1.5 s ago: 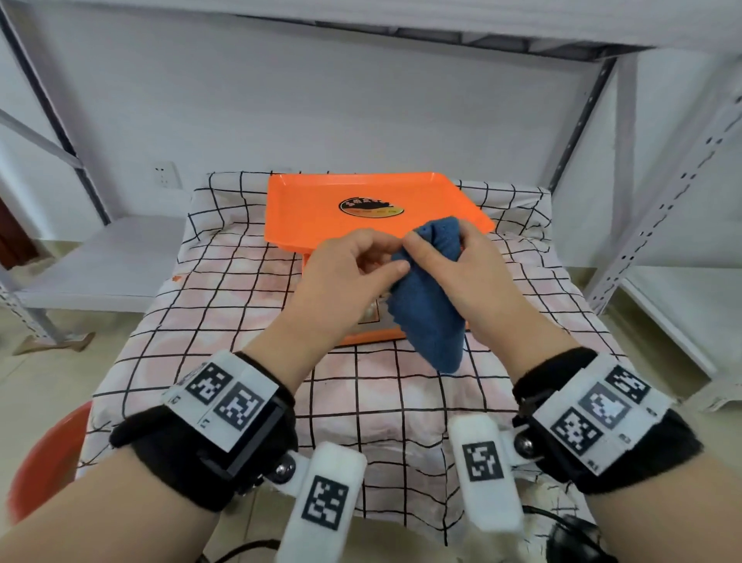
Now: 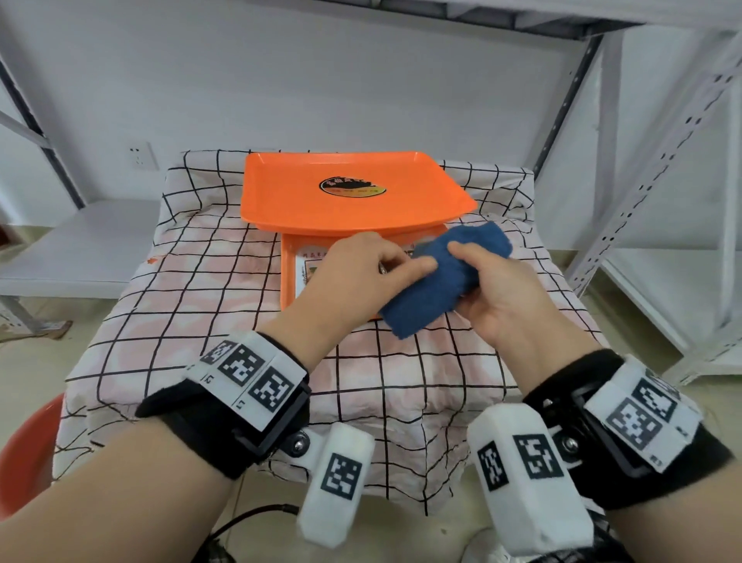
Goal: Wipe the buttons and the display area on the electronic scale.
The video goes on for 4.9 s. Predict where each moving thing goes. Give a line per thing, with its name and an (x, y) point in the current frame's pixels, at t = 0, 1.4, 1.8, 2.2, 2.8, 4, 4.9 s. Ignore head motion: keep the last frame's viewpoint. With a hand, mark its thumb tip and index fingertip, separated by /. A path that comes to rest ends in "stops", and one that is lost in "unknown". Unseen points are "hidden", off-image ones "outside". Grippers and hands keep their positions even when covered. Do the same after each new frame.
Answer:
blue cleaning cloth: (443, 279) (409, 258) (420, 277) (453, 258) (435, 254) (445, 276) (446, 282)
left hand: (426, 256)/(414, 272) (410, 270)/(398, 240) (426, 280)/(431, 267) (349, 235)/(334, 209) (295, 220)/(262, 207) (293, 229)/(295, 262) (285, 252)/(289, 256)
right hand: (447, 244)/(455, 241) (418, 215)/(422, 222) (423, 238)/(428, 243) (460, 263)/(462, 249) (438, 257)/(444, 243) (452, 252)/(439, 241) (452, 252)/(437, 241)

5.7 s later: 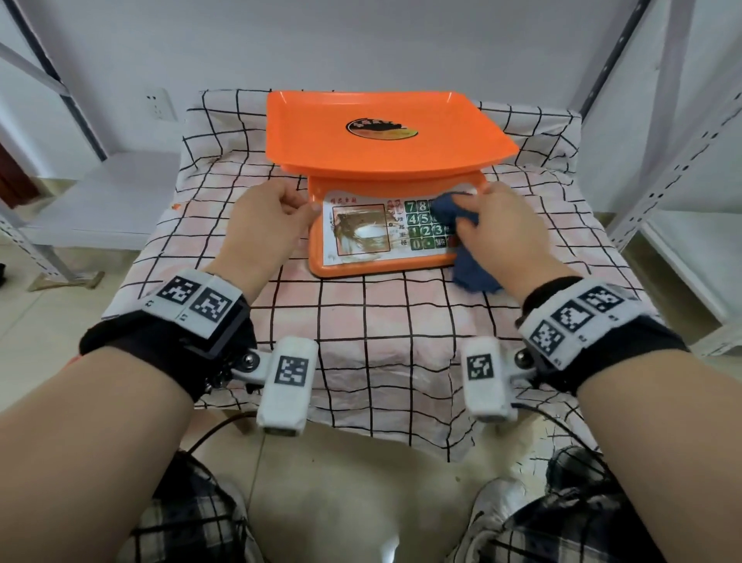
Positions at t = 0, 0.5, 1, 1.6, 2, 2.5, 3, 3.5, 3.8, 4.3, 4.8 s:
blue cleaning cloth: (461, 240) (488, 249) (481, 253) (444, 239) (471, 243) (469, 237) (454, 230) (439, 234) (476, 234) (479, 241) (440, 234)
right hand: (466, 214)/(451, 200) (502, 225)/(487, 221) (494, 233)/(491, 238) (451, 242)/(448, 249) (487, 209)/(483, 211) (485, 207)/(477, 205) (460, 203)/(452, 207) (438, 203)/(427, 202) (485, 201)/(467, 202) (489, 207)/(473, 201) (450, 204)/(443, 204)

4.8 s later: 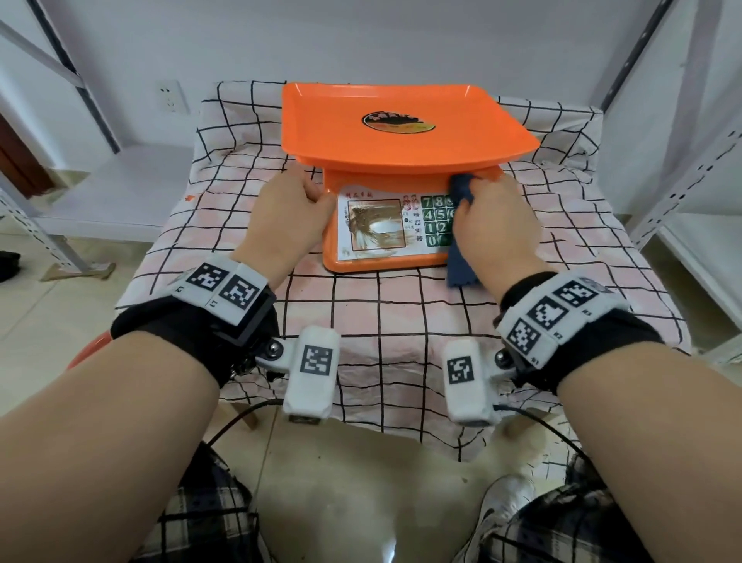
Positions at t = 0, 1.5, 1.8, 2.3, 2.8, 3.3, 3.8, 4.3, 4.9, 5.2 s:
blue cleaning cloth: (457, 230) (427, 236) (373, 237) (362, 212) (350, 215) (336, 214) (347, 222) (366, 230) (365, 217) (335, 223)
left hand: (329, 191)/(321, 201) (322, 202)/(325, 210) (318, 199)/(323, 211) (312, 202)/(323, 211) (310, 202)/(318, 213) (309, 205)/(318, 216) (319, 184)/(315, 211) (312, 190)/(317, 217) (300, 187)/(311, 213) (303, 204)/(309, 200)
right hand: (468, 199)/(460, 200) (428, 204)/(410, 195) (375, 213)/(357, 202) (378, 200)/(366, 196) (361, 207)/(350, 201) (354, 215)/(337, 205) (366, 221)/(350, 209) (370, 206)/(347, 196) (369, 194)/(363, 178) (354, 224)/(348, 218)

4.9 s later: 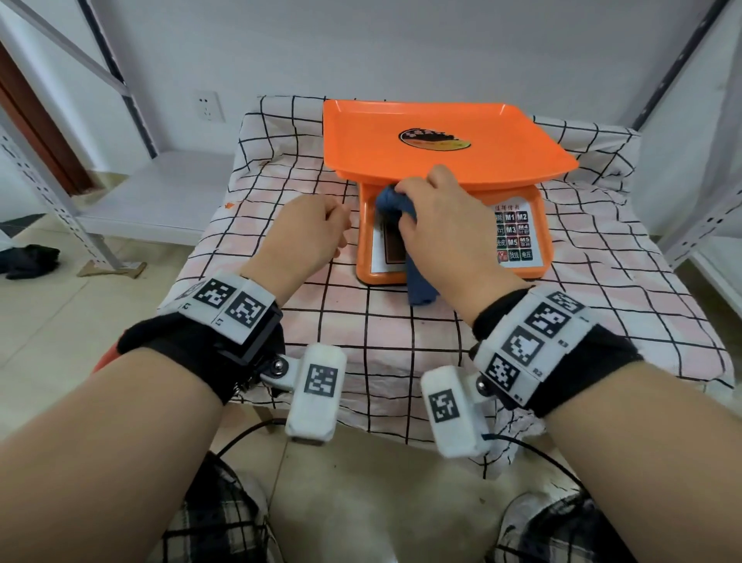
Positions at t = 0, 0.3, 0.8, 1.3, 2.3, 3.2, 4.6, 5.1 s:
blue cleaning cloth: (402, 232) (372, 236) (376, 241) (382, 266) (445, 225) (382, 238) (375, 263) (386, 254)
left hand: (341, 200)/(348, 225) (342, 217)/(347, 212) (354, 209)/(359, 213) (344, 215)/(355, 215) (351, 206)/(353, 218) (352, 203)/(345, 227) (324, 195)/(327, 216) (333, 200)/(329, 226)
right hand: (408, 210)/(402, 194) (391, 238)/(384, 232) (388, 237)/(381, 226) (395, 252)/(368, 250) (457, 222)/(438, 208) (398, 254)/(377, 239) (382, 248)/(363, 229) (406, 256)/(387, 233)

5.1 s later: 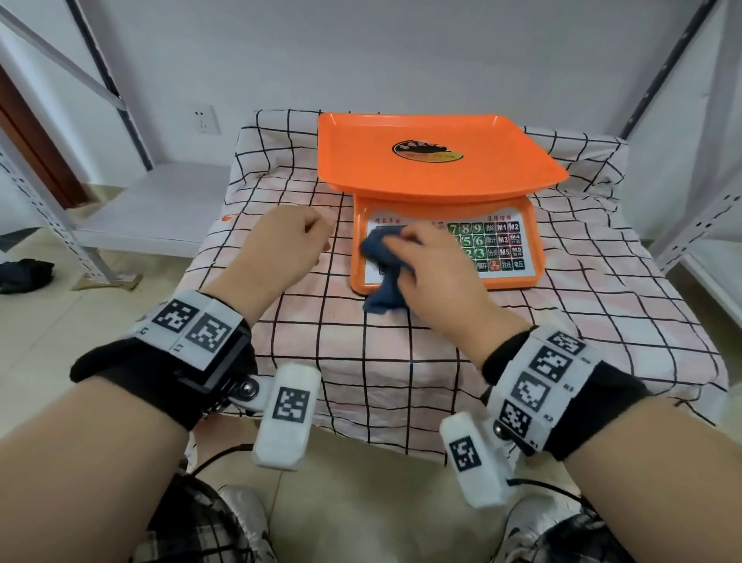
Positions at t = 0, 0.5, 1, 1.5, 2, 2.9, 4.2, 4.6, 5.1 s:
blue cleaning cloth: (383, 265) (460, 250) (505, 251) (405, 293) (509, 249) (422, 227) (472, 51) outside outside
left hand: (330, 212)/(326, 238) (351, 218)/(347, 241) (349, 220)/(345, 240) (352, 223)/(347, 246) (346, 215)/(343, 240) (383, 174)/(377, 180) outside outside unknown
right hand: (403, 266)/(384, 244) (468, 265)/(464, 232) (529, 251)/(515, 224) (390, 293)/(419, 283) (519, 256)/(526, 229) (433, 183)/(446, 180) outside outside unknown

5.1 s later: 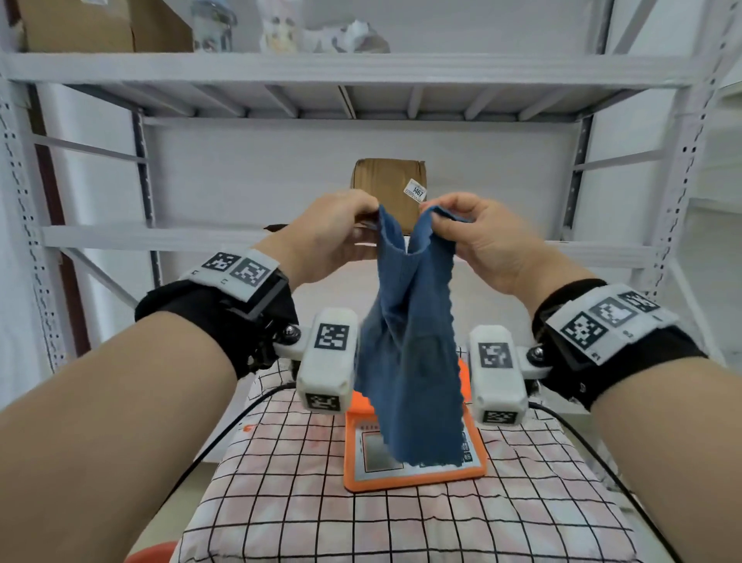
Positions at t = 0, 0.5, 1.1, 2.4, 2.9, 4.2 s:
blue cleaning cloth: (414, 337) (394, 334) (430, 323) (379, 344) (384, 366) (459, 440)
left hand: (378, 209)/(382, 214) (400, 228)/(422, 212) (406, 241)/(411, 259) (378, 309)/(354, 299) (381, 332)/(398, 304) (353, 412)/(333, 395)
right hand: (421, 221)/(422, 213) (412, 242)/(416, 241) (416, 229)/(425, 230) (397, 319)/(400, 303) (387, 354)/(391, 340) (427, 448)/(430, 431)

